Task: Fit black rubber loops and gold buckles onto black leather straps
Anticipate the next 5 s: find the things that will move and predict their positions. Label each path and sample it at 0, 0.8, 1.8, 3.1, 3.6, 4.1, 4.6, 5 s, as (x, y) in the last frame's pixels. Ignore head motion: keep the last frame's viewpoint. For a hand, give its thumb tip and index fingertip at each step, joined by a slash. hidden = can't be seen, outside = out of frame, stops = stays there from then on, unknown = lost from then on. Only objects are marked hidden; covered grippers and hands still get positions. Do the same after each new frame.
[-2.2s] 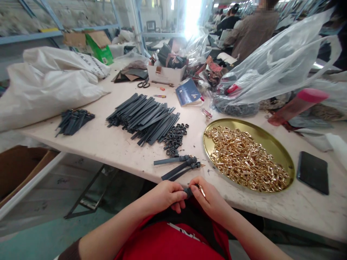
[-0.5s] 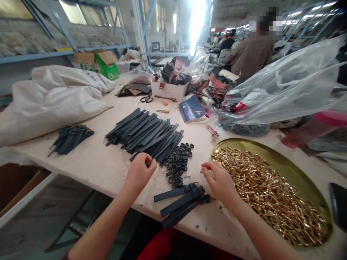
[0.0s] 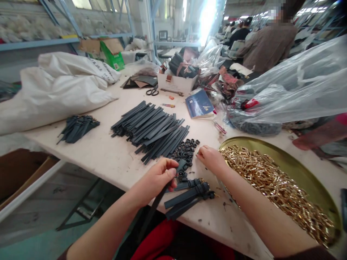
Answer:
black leather strap: (161, 194) (168, 245) (185, 209) (183, 216) (184, 207) (185, 208) (191, 208) (191, 214)
gold buckle: hidden hidden (224, 154) (203, 209) (199, 208) (201, 204) (202, 208) (199, 211)
black rubber loop: (197, 155) (195, 216) hidden hidden hidden hidden hidden hidden
left hand: (177, 169)/(178, 167) (195, 223)/(192, 234) (194, 188)/(199, 189) (195, 209)/(193, 219) (197, 205)/(197, 207) (194, 207)/(192, 216) (195, 205)/(195, 217) (201, 223)/(203, 225)
right hand: (199, 154)/(199, 156) (200, 219)/(193, 206) (230, 155)/(227, 156) (208, 214)/(202, 198) (198, 212)/(196, 195) (206, 202)/(198, 197) (204, 209)/(201, 201) (204, 210)/(199, 202)

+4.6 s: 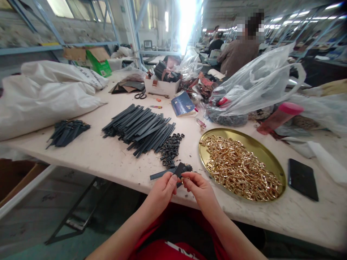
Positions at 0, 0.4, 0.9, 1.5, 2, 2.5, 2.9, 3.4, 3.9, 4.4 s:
black leather strap: (173, 181) (174, 185) (176, 190) (174, 194) (169, 163) (166, 158) (174, 179) (173, 186) (172, 183) (180, 188)
gold buckle: (182, 179) (180, 181) (181, 191) (180, 192) hidden hidden hidden (179, 184) (180, 181) (193, 187)
black rubber loop: hidden hidden hidden hidden (183, 133) (181, 145) (184, 174) (181, 183) (182, 184) (189, 185)
left hand: (176, 177)/(177, 187) (181, 188)/(183, 191) (181, 190)/(181, 196) (183, 195)/(177, 202) (172, 161)/(174, 165) (170, 154)/(171, 158) (180, 177)/(181, 184) (178, 186)/(181, 180) (177, 182)/(174, 182) (183, 191)/(182, 188)
right hand: (183, 179)/(182, 175) (183, 179)/(181, 177) (185, 181)/(184, 188) (181, 190)/(183, 192) (183, 134)/(182, 134) (179, 146)/(182, 146) (186, 168)/(185, 171) (183, 179)/(181, 180) (181, 180)/(179, 185) (184, 186)/(183, 185)

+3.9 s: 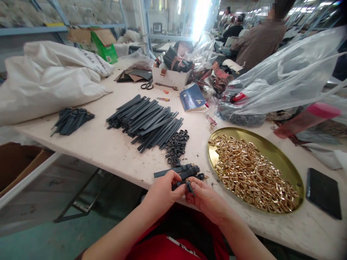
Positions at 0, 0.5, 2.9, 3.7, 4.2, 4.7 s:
black leather strap: (179, 185) (187, 191) hidden hidden hidden hidden
gold buckle: (188, 183) (202, 192) hidden hidden hidden hidden
black rubber loop: (190, 187) (197, 190) hidden hidden hidden hidden
pile of black leather straps: (145, 121) (145, 121) (143, 131) (160, 134) (160, 129) (160, 129)
pile of black rubber loops: (177, 146) (177, 146) (177, 146) (194, 141) (194, 147) (194, 147)
left hand: (184, 185)/(181, 184) (191, 196)/(189, 192) (125, 102)/(122, 103) (144, 113)/(142, 113) (157, 113)/(158, 109) (169, 124)/(165, 121)
right hand: (189, 184)/(187, 188) (192, 189)/(190, 188) (161, 153)/(158, 147) (183, 160)/(180, 152) (188, 175)/(183, 167) (191, 175)/(185, 169)

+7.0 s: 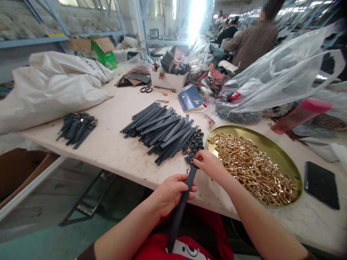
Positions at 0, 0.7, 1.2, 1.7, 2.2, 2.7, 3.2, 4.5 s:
black leather strap: (182, 206) (180, 187) (186, 172) (191, 177) (194, 182) (195, 183) (195, 187) (190, 185)
gold buckle: hidden hidden hidden hidden hidden hidden (229, 176) (198, 178)
black rubber loop: (195, 161) (199, 161) (199, 167) (204, 172) (200, 180) hidden hidden hidden
left hand: (190, 191)/(194, 181) (191, 172)/(193, 176) (194, 171)/(197, 176) (197, 175)/(195, 184) (198, 183)/(195, 194) (194, 184)/(195, 175) (200, 184)/(200, 190) (195, 187)/(196, 191)
right hand: (196, 159)/(197, 160) (201, 159)/(199, 155) (200, 168)/(197, 162) (206, 170)/(204, 174) (202, 179)/(201, 178) (197, 186)/(196, 183) (230, 176)/(229, 182) (200, 177)/(199, 176)

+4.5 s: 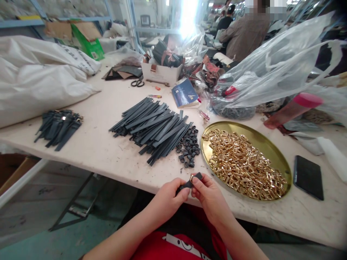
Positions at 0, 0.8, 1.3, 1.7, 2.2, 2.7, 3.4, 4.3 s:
black leather strap: (183, 188) (184, 193) (176, 181) (179, 178) (182, 189) (178, 193) (186, 189) (187, 203)
gold buckle: (192, 179) (188, 194) hidden hidden hidden (184, 193) (202, 182) (202, 207)
black rubber loop: hidden hidden (192, 164) (191, 173) (191, 187) (189, 194) (195, 184) (196, 205)
left hand: (188, 190)/(190, 193) (192, 198)/(186, 205) (183, 180)/(182, 183) (185, 176)/(183, 182) (191, 192)/(190, 196) (184, 195)/(181, 189) (188, 192)/(186, 190) (192, 216)/(191, 200)
right hand: (194, 179)/(193, 177) (192, 196)/(192, 197) (194, 165)/(192, 166) (189, 170)/(187, 175) (192, 187)/(190, 189) (197, 188)/(187, 191) (192, 182)/(195, 182) (193, 207)/(187, 203)

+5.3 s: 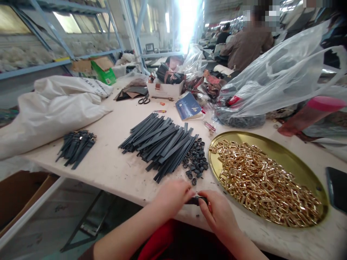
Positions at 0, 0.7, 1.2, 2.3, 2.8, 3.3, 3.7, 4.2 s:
black leather strap: hidden (199, 206) (170, 233) (200, 212) (193, 196) (189, 183) (183, 194) (184, 203)
gold buckle: hidden hidden hidden hidden hidden (201, 185) (198, 206) (197, 214)
black rubber loop: hidden hidden (191, 179) (203, 211) hidden hidden hidden hidden
left hand: (191, 189)/(187, 191) (177, 218)/(182, 212) (181, 208)/(185, 207) (196, 217)/(199, 203) unknown
right hand: (200, 201)/(197, 197) (220, 192)/(217, 193) (195, 182)/(195, 183) (201, 216)/(201, 203) (225, 175)/(224, 176) (204, 194)/(202, 193) (199, 207)/(202, 215) (199, 211)/(201, 220)

